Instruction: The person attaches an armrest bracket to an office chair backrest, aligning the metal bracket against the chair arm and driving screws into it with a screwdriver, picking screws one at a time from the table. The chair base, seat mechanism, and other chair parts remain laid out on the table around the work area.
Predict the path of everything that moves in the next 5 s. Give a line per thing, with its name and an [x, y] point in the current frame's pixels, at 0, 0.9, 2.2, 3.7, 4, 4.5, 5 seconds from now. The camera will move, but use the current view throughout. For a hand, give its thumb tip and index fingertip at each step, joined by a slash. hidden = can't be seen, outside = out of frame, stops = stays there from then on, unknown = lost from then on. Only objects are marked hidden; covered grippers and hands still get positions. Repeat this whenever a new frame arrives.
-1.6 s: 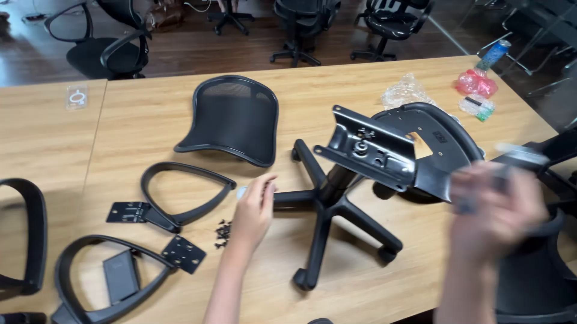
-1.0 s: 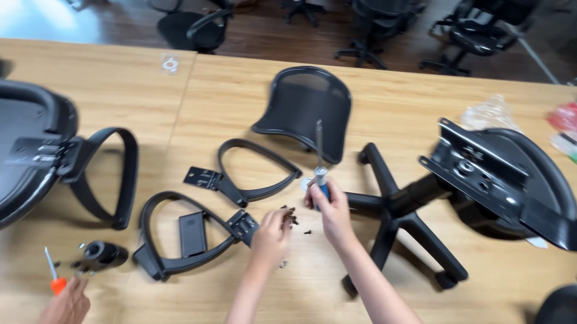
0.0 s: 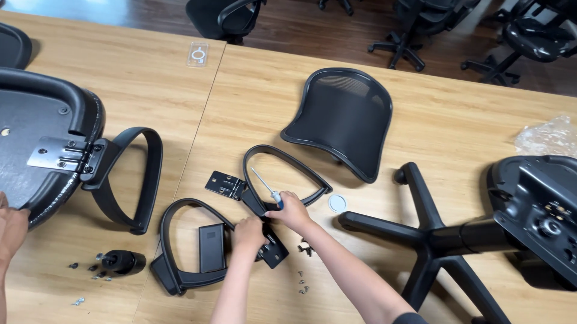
blue-handled screwdriver: [275, 195] [286, 180] outside outside outside [416, 320] [407, 323]
black loop armrest: [283, 182] [297, 178] outside outside outside outside outside
black metal bracket plate: [272, 249] [274, 233] outside outside outside [368, 315] [355, 316]
left hand: [266, 243]/[257, 229] [267, 222]/[265, 224] outside/[376, 297] outside/[370, 307] outside/[381, 307] outside outside
right hand: [267, 214]/[278, 203] [277, 194]/[285, 189] outside outside outside outside outside

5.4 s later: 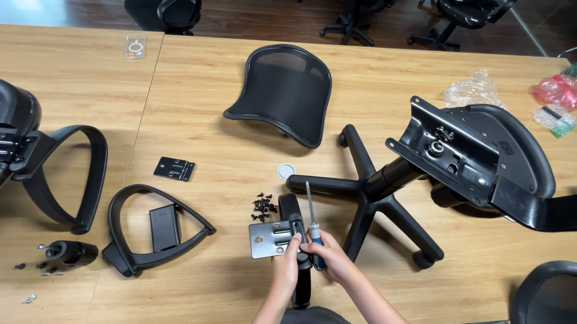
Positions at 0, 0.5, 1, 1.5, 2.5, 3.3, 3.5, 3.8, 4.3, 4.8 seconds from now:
blue-handled screwdriver: [315, 229] [317, 233] [317, 218] [281, 195] [315, 187] [315, 190] [319, 188] [324, 187] [334, 188] [334, 199]
black loop armrest: [297, 248] [296, 245] [278, 189] [208, 182] [258, 179] [286, 176] [289, 176] [295, 175] [285, 173] [277, 166]
black metal bracket plate: [274, 238] [274, 242] [256, 233] [193, 231] [239, 213] [275, 216] [274, 216] [276, 215] [265, 206] [262, 199]
small black screw: hidden hidden hidden hidden [294, 193] [303, 199] [302, 199] [307, 197] [294, 190] [289, 179]
left hand: [296, 237]/[302, 238] [298, 242]/[305, 245] [291, 224]/[279, 204] [233, 214]/[215, 193] [271, 208]/[260, 191] [306, 213]/[306, 210] [306, 212]/[302, 201] [309, 212]/[303, 193] [297, 204]/[301, 206] [291, 194]/[283, 182]
right hand: [303, 247]/[311, 245] [305, 250]/[313, 246] [297, 237]/[311, 235] [275, 202]/[278, 202] [299, 199]/[297, 194] [305, 202]/[310, 195] [304, 201]/[313, 199] [309, 197]/[316, 198] [335, 202]/[336, 182] [341, 213]/[345, 202]

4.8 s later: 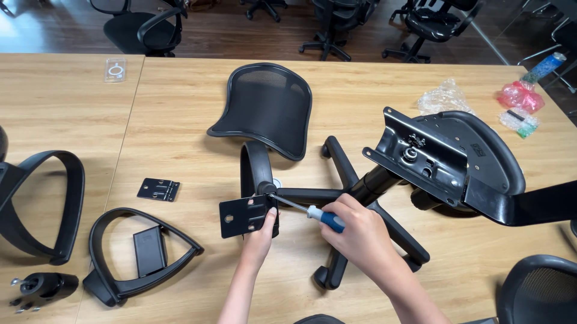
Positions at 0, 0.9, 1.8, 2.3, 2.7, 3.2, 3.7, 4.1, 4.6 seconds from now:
blue-handled screwdriver: [315, 212] [311, 201] [305, 204] [307, 193] [298, 193] [297, 191] [292, 180] [301, 179] [301, 181]
black loop armrest: [259, 182] [256, 176] [254, 178] [256, 174] [248, 174] [248, 171] [253, 165] [252, 159] [246, 158]
black metal bracket plate: [244, 216] [245, 203] [252, 205] [252, 205] [243, 202] [243, 202] [241, 190] [244, 186] [241, 181]
small black screw: [270, 194] [270, 185] [273, 188] [275, 186] [267, 183] [267, 184] [265, 174] [270, 170] [269, 167]
left hand: [274, 209]/[265, 197] [273, 197]/[271, 192] [278, 199]/[278, 204] [278, 201]/[277, 204] [271, 198]/[272, 200] [270, 197]/[267, 192] [268, 186]/[261, 177] [272, 183]/[267, 175] [272, 182]/[271, 183]
right hand: [322, 226]/[325, 215] [318, 214]/[323, 203] [322, 219]/[315, 203] [309, 194]/[322, 181] [304, 204]/[312, 186] [298, 198]/[308, 184] [295, 193]/[297, 174] [306, 191]/[313, 180] [309, 198]/[317, 188]

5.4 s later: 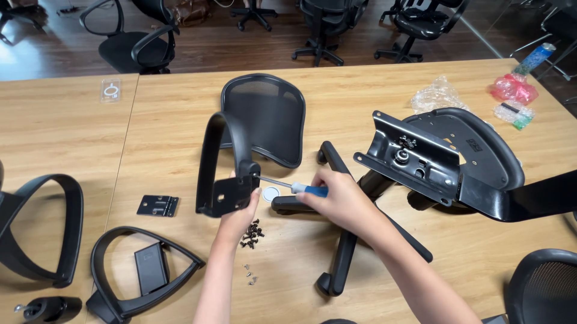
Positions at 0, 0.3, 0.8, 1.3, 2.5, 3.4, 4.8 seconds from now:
blue-handled screwdriver: [298, 188] [289, 185] [290, 186] [293, 182] [290, 179] [292, 177] [298, 164]
black loop armrest: [228, 162] [230, 161] [228, 160] [230, 158] [227, 158] [235, 160] [246, 155]
black metal bracket plate: [232, 193] [233, 191] [233, 191] [233, 191] [230, 187] [238, 189] [244, 180]
small black screw: [255, 176] [256, 173] [256, 173] [257, 171] [252, 168] [260, 171] [269, 164]
left hand: [260, 188]/[249, 172] [261, 187]/[252, 174] [259, 187]/[242, 164] [263, 183]/[250, 167] [258, 182]/[247, 170] [266, 186]/[263, 182] [274, 179]/[271, 180]
right hand: [298, 199]/[314, 195] [305, 197]/[304, 192] [299, 202]/[306, 189] [297, 195]/[311, 178] [298, 190]/[315, 175] [301, 189]/[307, 166] [298, 165]/[312, 156]

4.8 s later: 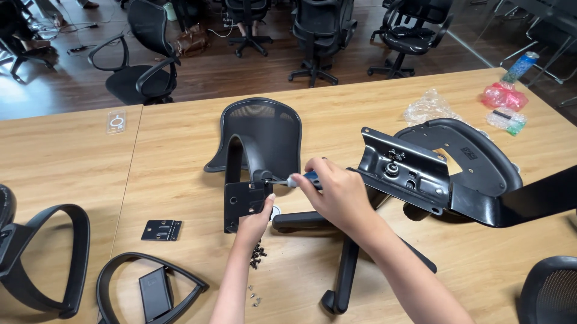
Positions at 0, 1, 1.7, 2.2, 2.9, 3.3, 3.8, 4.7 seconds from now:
blue-handled screwdriver: [293, 181] [296, 181] [296, 182] [298, 183] [297, 183] [297, 185] [297, 185] [307, 191]
black loop armrest: [246, 174] [243, 175] [238, 176] [235, 173] [234, 171] [236, 174] [234, 175] [227, 168]
left hand: [273, 196]/[271, 197] [274, 199]/[268, 195] [275, 199]/[270, 196] [272, 195]/[265, 190] [271, 194]/[254, 179] [272, 195]/[267, 196] [272, 196]/[259, 185] [272, 198]/[256, 173]
right hand: [293, 182]/[306, 172] [302, 180]/[315, 166] [302, 186]/[314, 168] [305, 190]/[316, 175] [307, 190]/[320, 180] [307, 189]/[323, 181] [303, 194]/[318, 173] [313, 203]/[328, 191]

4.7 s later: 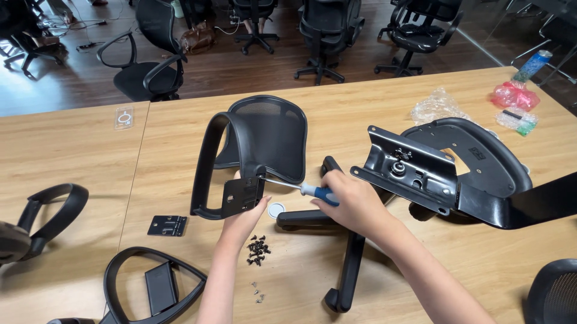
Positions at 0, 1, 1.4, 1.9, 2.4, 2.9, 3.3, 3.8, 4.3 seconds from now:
blue-handled screwdriver: [307, 189] [310, 197] [315, 197] [319, 206] [318, 210] [318, 206] [317, 205] [318, 208] [320, 211]
black loop armrest: [227, 166] [216, 149] [215, 147] [218, 140] [218, 143] [215, 145] [209, 138] [218, 143] [216, 145]
black metal bracket plate: [241, 195] [254, 188] [256, 190] [262, 196] [261, 199] [260, 201] [257, 203] [251, 203] [258, 205]
small black screw: [261, 177] [268, 171] [269, 171] [276, 177] [276, 181] [274, 178] [273, 176] [272, 174] [275, 179]
left hand: [272, 196]/[256, 171] [267, 185]/[245, 153] [269, 184]/[247, 152] [258, 188]/[248, 154] [260, 189]/[251, 155] [256, 188]/[244, 157] [259, 185]/[242, 152] [273, 189]/[243, 155] [272, 192]/[247, 158]
right hand: [313, 201]/[328, 188] [311, 202]/[316, 213] [320, 205]/[324, 196] [322, 217]/[329, 208] [317, 221]/[322, 222] [324, 212]/[325, 210] [322, 217]/[330, 208] [322, 220]/[330, 210] [333, 214]/[327, 222]

